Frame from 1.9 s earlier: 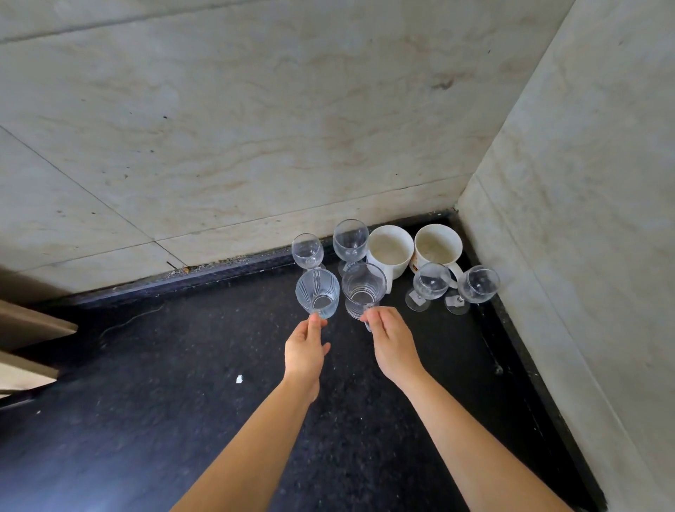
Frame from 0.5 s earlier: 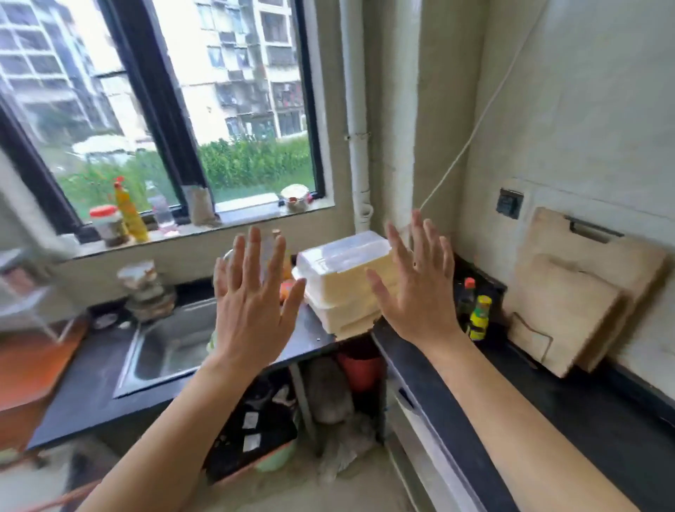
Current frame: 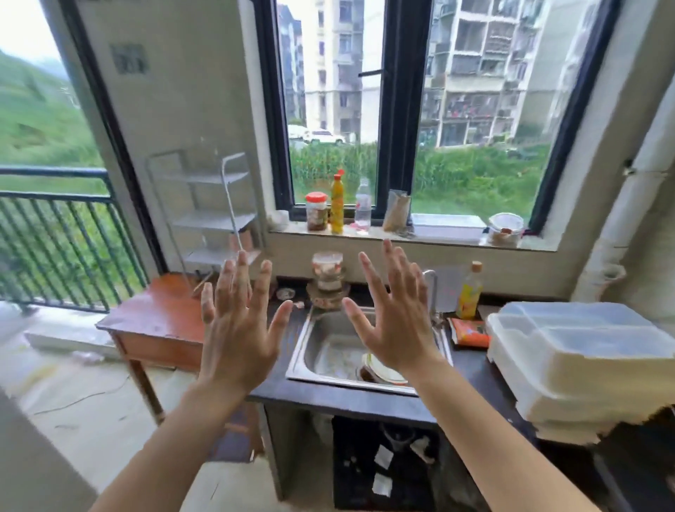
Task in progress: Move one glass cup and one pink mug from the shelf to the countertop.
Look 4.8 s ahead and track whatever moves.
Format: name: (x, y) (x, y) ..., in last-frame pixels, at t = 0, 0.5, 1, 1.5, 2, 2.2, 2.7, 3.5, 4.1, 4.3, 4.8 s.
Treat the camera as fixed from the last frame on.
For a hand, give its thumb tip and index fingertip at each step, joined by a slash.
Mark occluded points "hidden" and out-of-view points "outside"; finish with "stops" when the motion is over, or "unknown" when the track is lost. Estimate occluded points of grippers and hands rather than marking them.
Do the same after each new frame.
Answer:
grid-patterned glass cup: hidden hidden hidden (184, 231) (184, 231) (186, 232) (178, 232) (212, 246) (405, 352) (549, 449) hidden
pink mug: (244, 242) (244, 242) (244, 242) (244, 242) (244, 242) (231, 250) (223, 254) (254, 270) (488, 461) outside hidden
left hand: (286, 304)/(265, 264) (233, 212)/(217, 191) (191, 197)/(178, 183) (186, 241)/(181, 240) (203, 240)/(200, 242) (201, 242)/(200, 246) (183, 246)/(190, 258) (214, 264)/(217, 276) (409, 368)/(397, 397) (532, 458)/(508, 488) unknown
right hand: (349, 301)/(364, 255) (273, 213)/(283, 186) (227, 189)/(237, 174) (209, 244)/(212, 233) (223, 248)/(228, 245) (223, 245)/(226, 248) (218, 252)/(213, 261) (247, 278)/(239, 284) (468, 482)/(444, 472) outside unknown

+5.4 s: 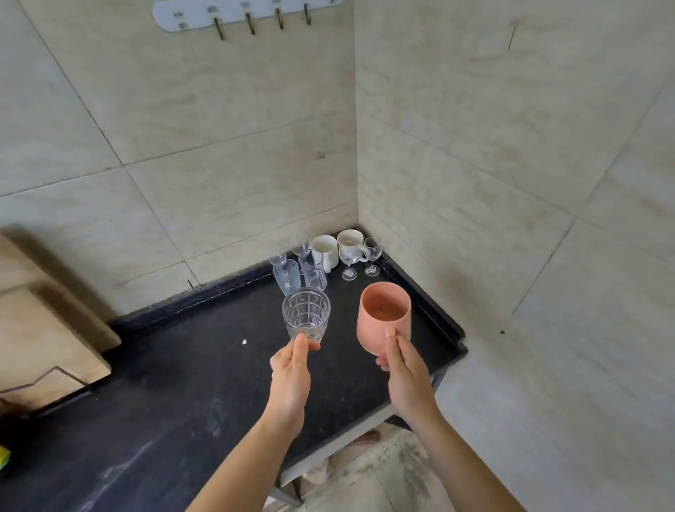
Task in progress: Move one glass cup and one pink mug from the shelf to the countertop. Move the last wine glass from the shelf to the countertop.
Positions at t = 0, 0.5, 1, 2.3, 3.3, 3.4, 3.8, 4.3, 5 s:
grid-patterned glass cup: (306, 315) (334, 275) (344, 276) stops
pink mug: (384, 317) (375, 280) (376, 273) (376, 281) stops
left hand: (301, 334)/(322, 350) (330, 288)/(343, 294) (344, 287)/(354, 289) (235, 185)/(202, 168) unknown
right hand: (392, 334)/(377, 338) (378, 285)/(373, 291) (378, 275)/(372, 286) (302, 162)/(305, 135) unknown

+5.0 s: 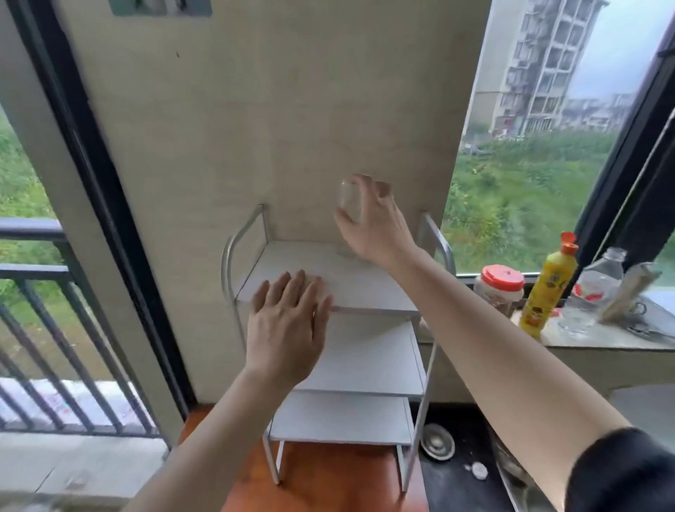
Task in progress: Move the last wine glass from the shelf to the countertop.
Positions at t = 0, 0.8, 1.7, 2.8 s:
clear wine glass: (351, 207) (565, 201) hidden hidden
left hand: (322, 299)/(313, 287) (390, 301)/(369, 287) unknown
right hand: (338, 208)/(350, 178) (566, 208)/(612, 197) unknown

